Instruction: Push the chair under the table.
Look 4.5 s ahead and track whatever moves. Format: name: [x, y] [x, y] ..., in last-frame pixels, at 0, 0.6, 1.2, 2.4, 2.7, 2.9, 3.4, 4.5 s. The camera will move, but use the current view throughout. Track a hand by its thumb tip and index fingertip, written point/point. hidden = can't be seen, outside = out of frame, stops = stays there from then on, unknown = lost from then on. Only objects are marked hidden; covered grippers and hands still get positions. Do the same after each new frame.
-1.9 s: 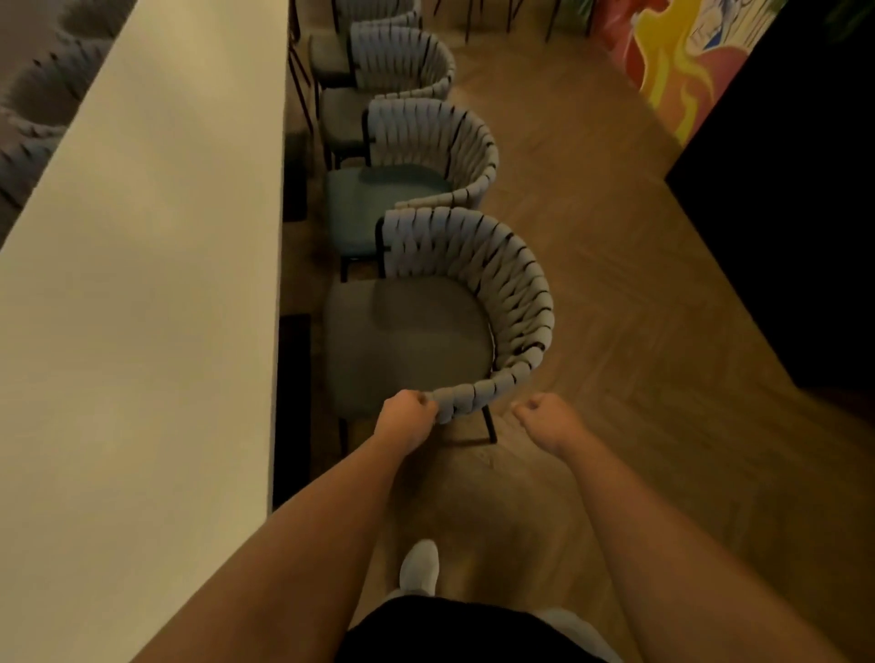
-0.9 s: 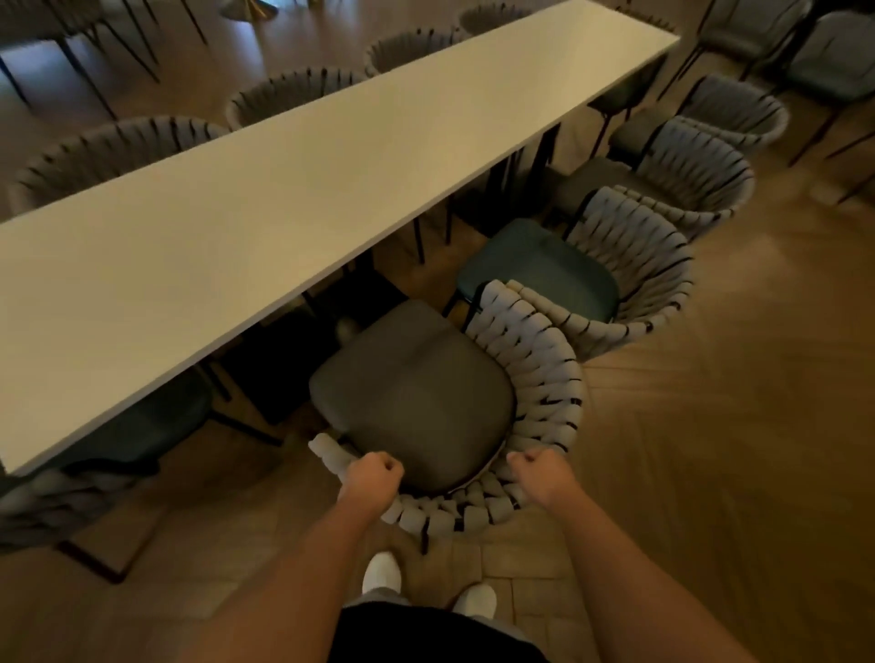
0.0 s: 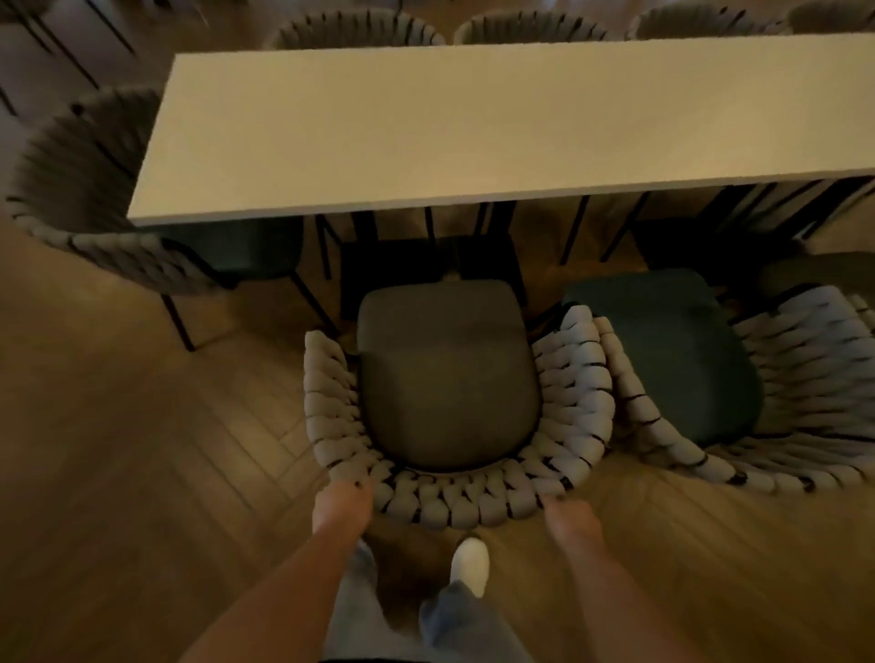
woven chair with gray seat: [455, 403] [458, 404] [446, 393] [395, 320] [385, 305] [384, 303] [382, 307] [372, 292]
left hand: [366, 484]/[362, 503] [410, 492]/[406, 499] [396, 480]/[388, 479] [333, 371]/[329, 377] [321, 348]/[321, 351] [319, 344]/[316, 350] [318, 347]/[313, 359] [392, 326]/[394, 331]
right hand: [552, 491]/[552, 512] [534, 470]/[530, 472] [517, 460]/[521, 458] [443, 357]/[450, 355] [428, 331]/[434, 329] [424, 327]/[430, 326] [426, 330]/[430, 338] [539, 314]/[542, 338]

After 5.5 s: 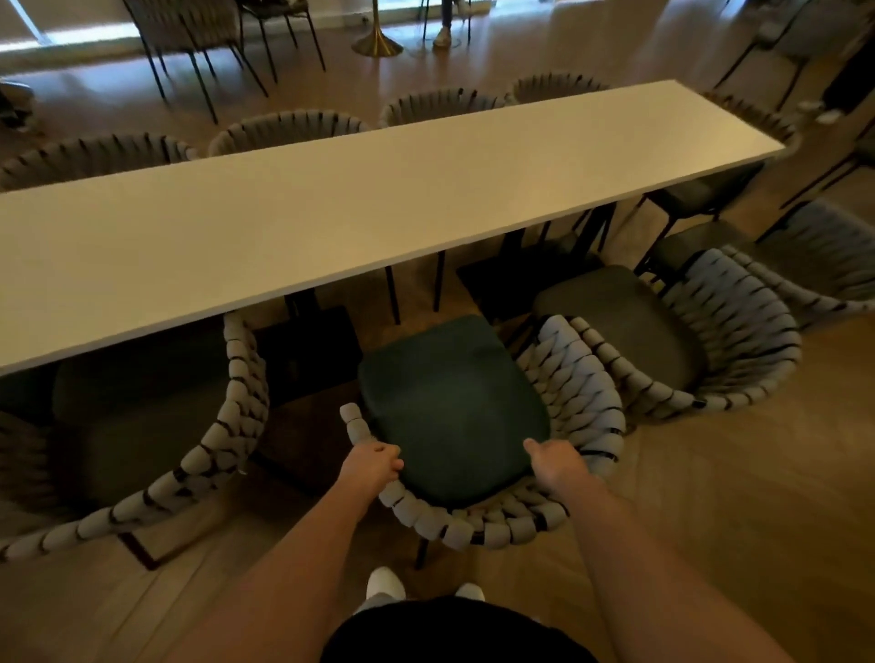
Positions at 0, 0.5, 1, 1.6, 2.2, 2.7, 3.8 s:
woven chair with green seat: [481, 427] [481, 427] [481, 427] [471, 430] [442, 413] [428, 404] [385, 352]
left hand: [392, 454]/[394, 458] [433, 443]/[439, 448] [479, 534]/[482, 549] [475, 518]/[477, 525] [441, 487]/[432, 497] [422, 478]/[412, 479] [351, 401]/[342, 409]
right hand: [529, 437]/[533, 465] [557, 439]/[558, 460] [620, 453]/[625, 465] [584, 451]/[589, 454] [540, 428]/[550, 430] [524, 419]/[533, 412] [460, 357]/[472, 356]

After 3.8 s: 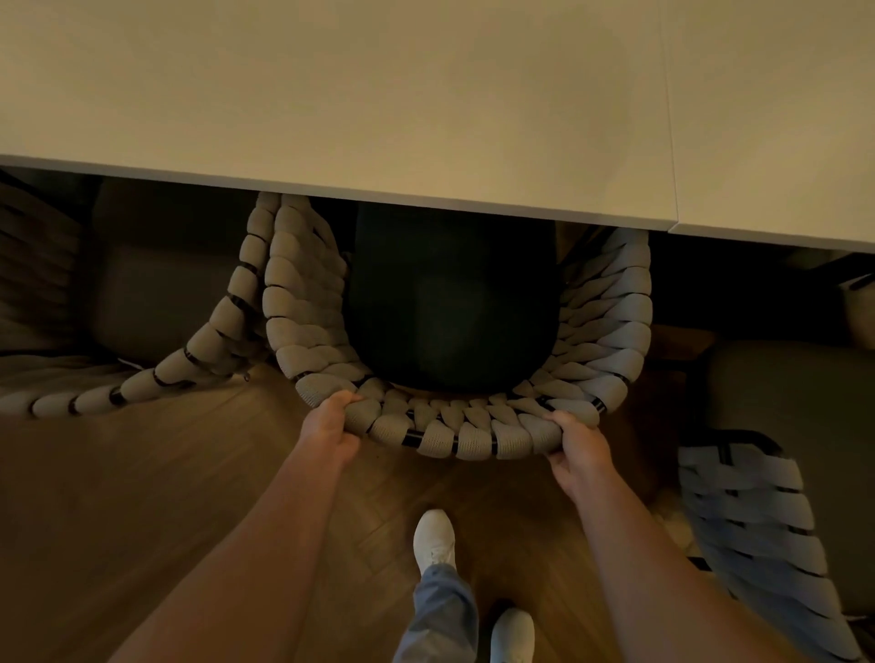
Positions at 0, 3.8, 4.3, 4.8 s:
woven chair with green seat: [455, 321] [480, 326] stops
woven chair with gray seat: [793, 485] outside outside [867, 502]
left hand: [361, 396]/[352, 392] outside outside outside/[860, 644]
right hand: [546, 416]/[566, 411] outside outside outside

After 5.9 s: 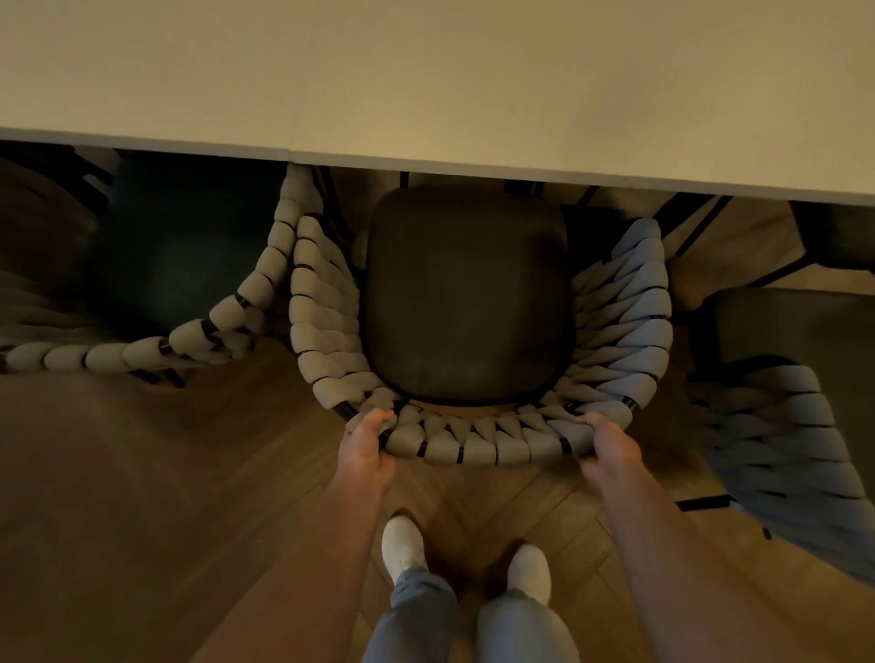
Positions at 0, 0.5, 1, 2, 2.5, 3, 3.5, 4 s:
woven chair with gray seat: [474, 325] [473, 299] [470, 292] [456, 280] stops
left hand: [394, 415]/[382, 405] [393, 357]/[378, 354] [388, 341]/[378, 335] [385, 348]/[373, 361] [585, 401]/[592, 421] outside outside outside
right hand: [577, 415]/[596, 419] [564, 370]/[579, 379] [557, 354]/[567, 365] [578, 357]/[582, 372] [770, 445]/[772, 482] outside outside outside

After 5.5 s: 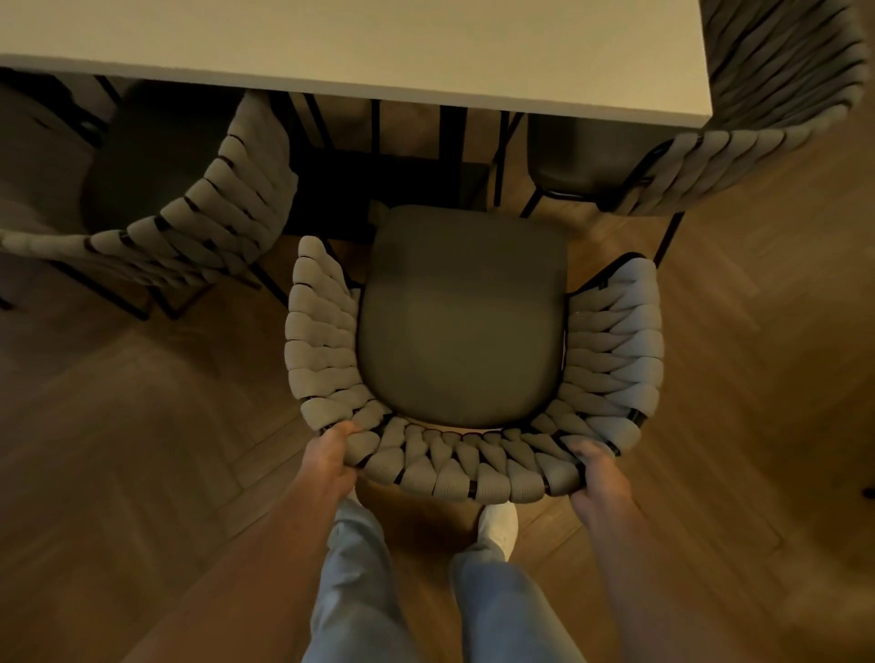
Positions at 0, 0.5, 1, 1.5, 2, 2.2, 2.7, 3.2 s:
woven chair with gray seat: [469, 349] [416, 320] [399, 276] [412, 236] [416, 205] [413, 204] [407, 195] [399, 189]
left hand: [365, 430]/[356, 420] [292, 382]/[292, 378] [281, 332]/[282, 330] [304, 283]/[300, 283] [314, 245]/[307, 248] [309, 245]/[307, 251] [308, 236]/[306, 247] [283, 232]/[272, 255]
right hand: [564, 446]/[563, 436] [501, 404]/[507, 400] [483, 348]/[491, 349] [499, 295]/[502, 299] [498, 255]/[500, 262] [492, 254]/[497, 262] [492, 244]/[501, 261] [461, 257]/[479, 271]

